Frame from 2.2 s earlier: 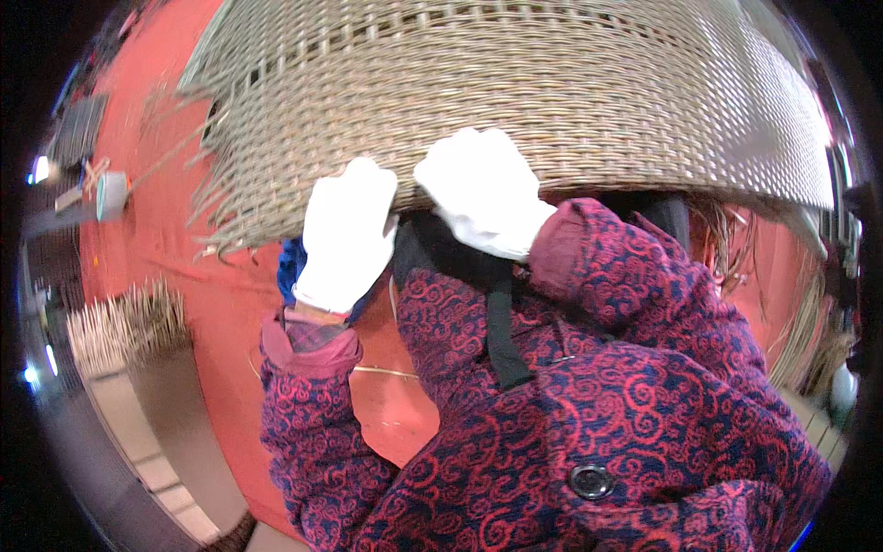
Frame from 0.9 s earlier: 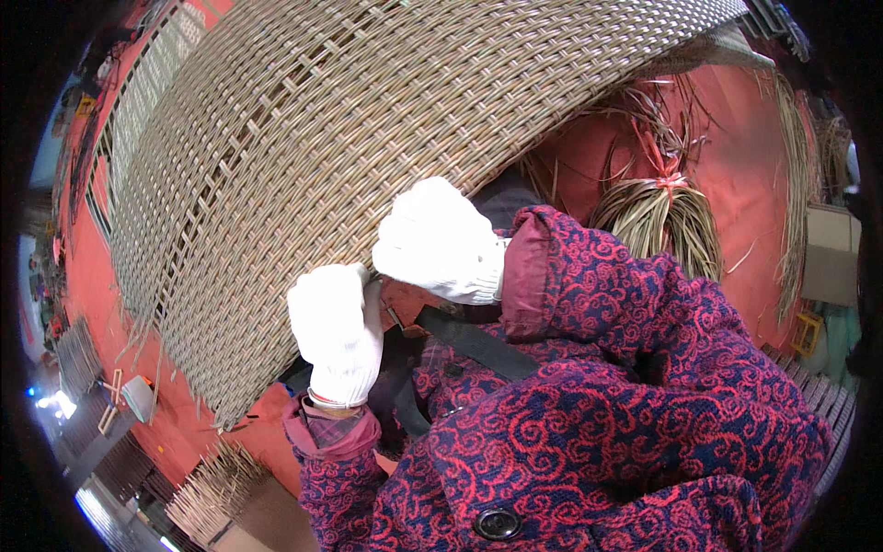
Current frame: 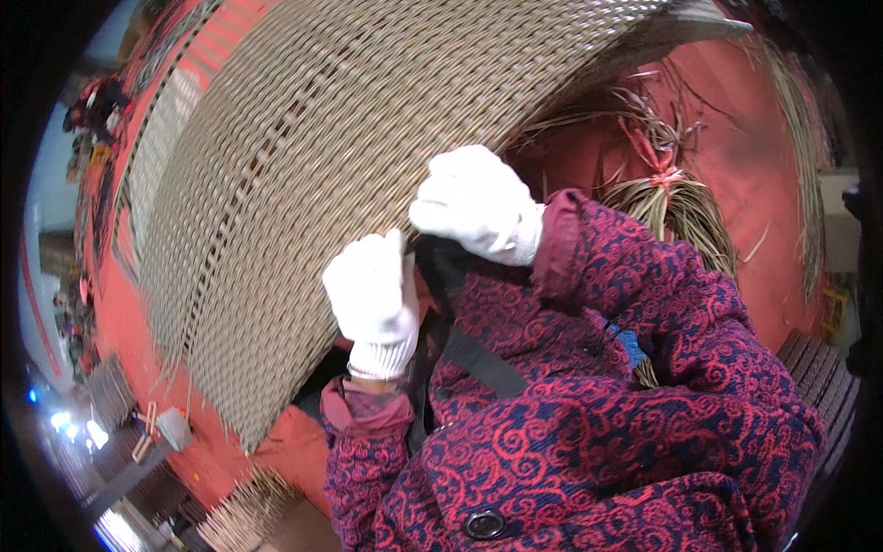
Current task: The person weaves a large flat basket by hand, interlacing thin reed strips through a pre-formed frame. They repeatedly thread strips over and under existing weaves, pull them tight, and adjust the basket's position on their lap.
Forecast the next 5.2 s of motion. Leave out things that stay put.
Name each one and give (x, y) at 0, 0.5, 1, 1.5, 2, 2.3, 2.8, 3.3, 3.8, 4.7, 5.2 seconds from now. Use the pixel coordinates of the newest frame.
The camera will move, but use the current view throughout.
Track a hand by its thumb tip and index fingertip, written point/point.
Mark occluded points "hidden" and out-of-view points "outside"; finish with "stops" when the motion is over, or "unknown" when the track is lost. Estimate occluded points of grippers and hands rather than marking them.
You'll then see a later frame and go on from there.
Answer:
large woven wicker panel: (338, 117) (355, 109) (367, 86) (410, 45) (380, 64) (385, 60) (375, 85) (345, 104) (314, 133) (287, 147) (257, 205)
left hand: (401, 259)/(394, 230) (404, 253)/(399, 252) (442, 224)/(448, 196) (452, 204)/(451, 166) (459, 201)/(462, 172) (492, 171)/(499, 134) (551, 130)/(547, 118) (518, 181)/(520, 155) (251, 178)/(243, 160) (275, 158)/(262, 151) (201, 282)/(189, 274)
right hand: (432, 232)/(429, 218) (426, 240)/(423, 228) (505, 145)/(497, 134) (478, 169)/(478, 158) (510, 147)/(500, 128) (561, 103)/(551, 78) (558, 101)/(575, 90) (578, 99)/(570, 82) (333, 83)/(301, 85) (306, 92)/(296, 91) (235, 208)/(217, 211)

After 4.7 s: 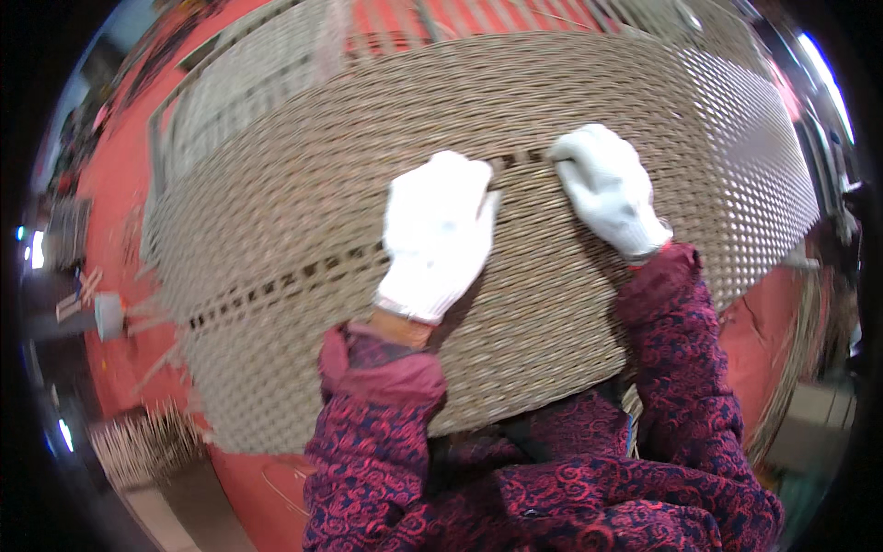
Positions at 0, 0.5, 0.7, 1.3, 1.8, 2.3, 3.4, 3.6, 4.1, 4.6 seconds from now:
large woven wicker panel: (510, 200) (438, 236) (413, 237) (401, 236) (339, 268) (322, 264) (304, 273) (308, 275) (353, 261) (404, 250)
left hand: (486, 198)/(484, 182) (276, 253)/(266, 235) (257, 245)/(252, 237) (275, 245)/(264, 254) (192, 283)/(185, 271) (186, 275)/(185, 272) (217, 283)/(213, 266) (225, 289)/(221, 269) (222, 288)/(215, 269) (306, 278)/(306, 254)
right hand: (563, 163)/(558, 154) (397, 212)/(371, 197) (376, 214)/(354, 202) (371, 236)/(363, 232) (340, 234)/(310, 217) (248, 267)/(239, 252) (246, 279)/(236, 259) (259, 278)/(247, 261) (274, 303)/(253, 262) (393, 288)/(378, 226)

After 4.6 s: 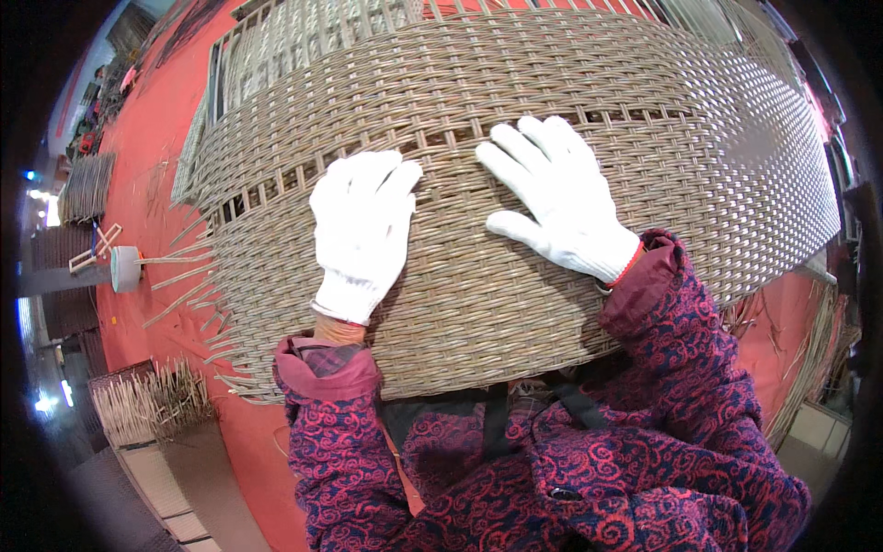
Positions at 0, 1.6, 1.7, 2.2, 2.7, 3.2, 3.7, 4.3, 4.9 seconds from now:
large woven wicker panel: (510, 179) (591, 154) (603, 150) (626, 149) (622, 153) (633, 159) (590, 175) (503, 162) (434, 183)
left hand: (394, 200)/(402, 172) (369, 180)/(375, 146) (406, 169)/(422, 134) (538, 86)/(553, 77) (534, 103)/(547, 94) (478, 96)/(491, 66) (329, 148)/(329, 124) (370, 147)/(362, 144) (235, 185)/(232, 170)
right hand: (493, 217)/(490, 151) (537, 163)/(536, 136) (621, 124)/(620, 95) (615, 97)/(604, 81) (601, 107)/(601, 97) (528, 159)/(533, 116) (376, 150)/(382, 136) (394, 142)/(408, 138) (323, 164)/(309, 144)

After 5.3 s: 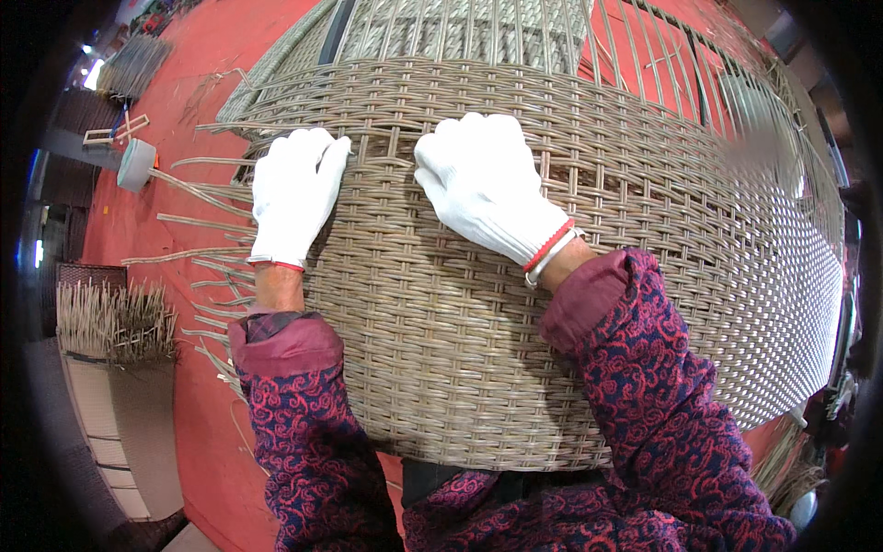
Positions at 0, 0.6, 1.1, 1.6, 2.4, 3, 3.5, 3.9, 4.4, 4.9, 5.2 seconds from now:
large woven wicker panel: (531, 241) (548, 243) (560, 238) (553, 242) (558, 236) (619, 261) (643, 258) (651, 256) (645, 259) (647, 267) (662, 276)
left hand: (345, 145)/(330, 150) (370, 100)/(365, 93) (375, 111)/(363, 100) (409, 76)/(392, 45) (400, 70)/(397, 55) (384, 97)/(391, 74) (559, 139)/(581, 131) (565, 150)/(588, 142) (599, 112)/(602, 79) (585, 124)/(591, 92) (592, 194)/(620, 175)
right hand: (420, 169)/(438, 160) (463, 126)/(472, 110) (449, 131)/(465, 111) (447, 97)/(463, 57) (443, 116)/(453, 82) (619, 158)/(613, 118) (636, 154)/(634, 143) (636, 154)/(638, 138) (636, 125)/(644, 108) (624, 142)/(632, 108) (643, 224)/(641, 204)

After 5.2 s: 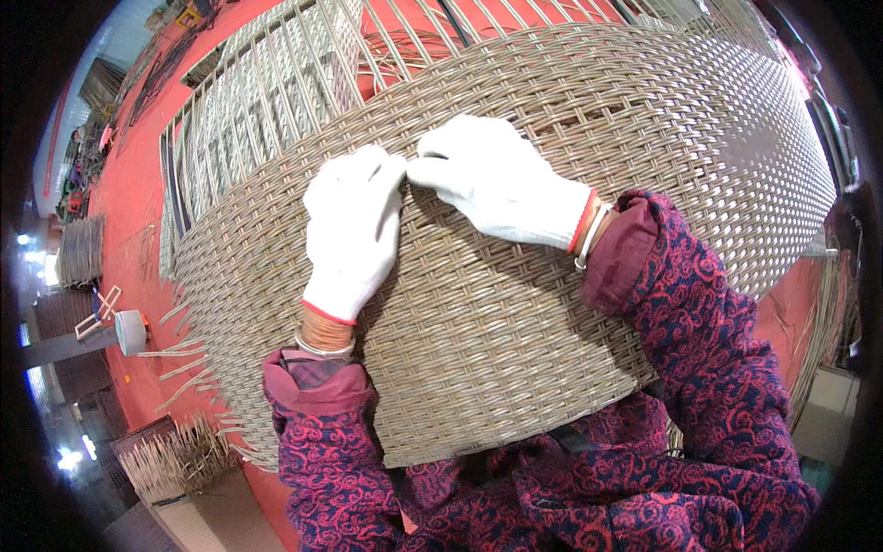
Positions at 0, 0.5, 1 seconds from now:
large woven wicker panel: (504, 221) (525, 214) (553, 198)
left hand: (381, 195)/(390, 161) (360, 199)/(380, 177) (470, 128)/(486, 110)
right hand: (437, 189)/(422, 172) (541, 182)/(517, 165) (546, 114)/(535, 102)

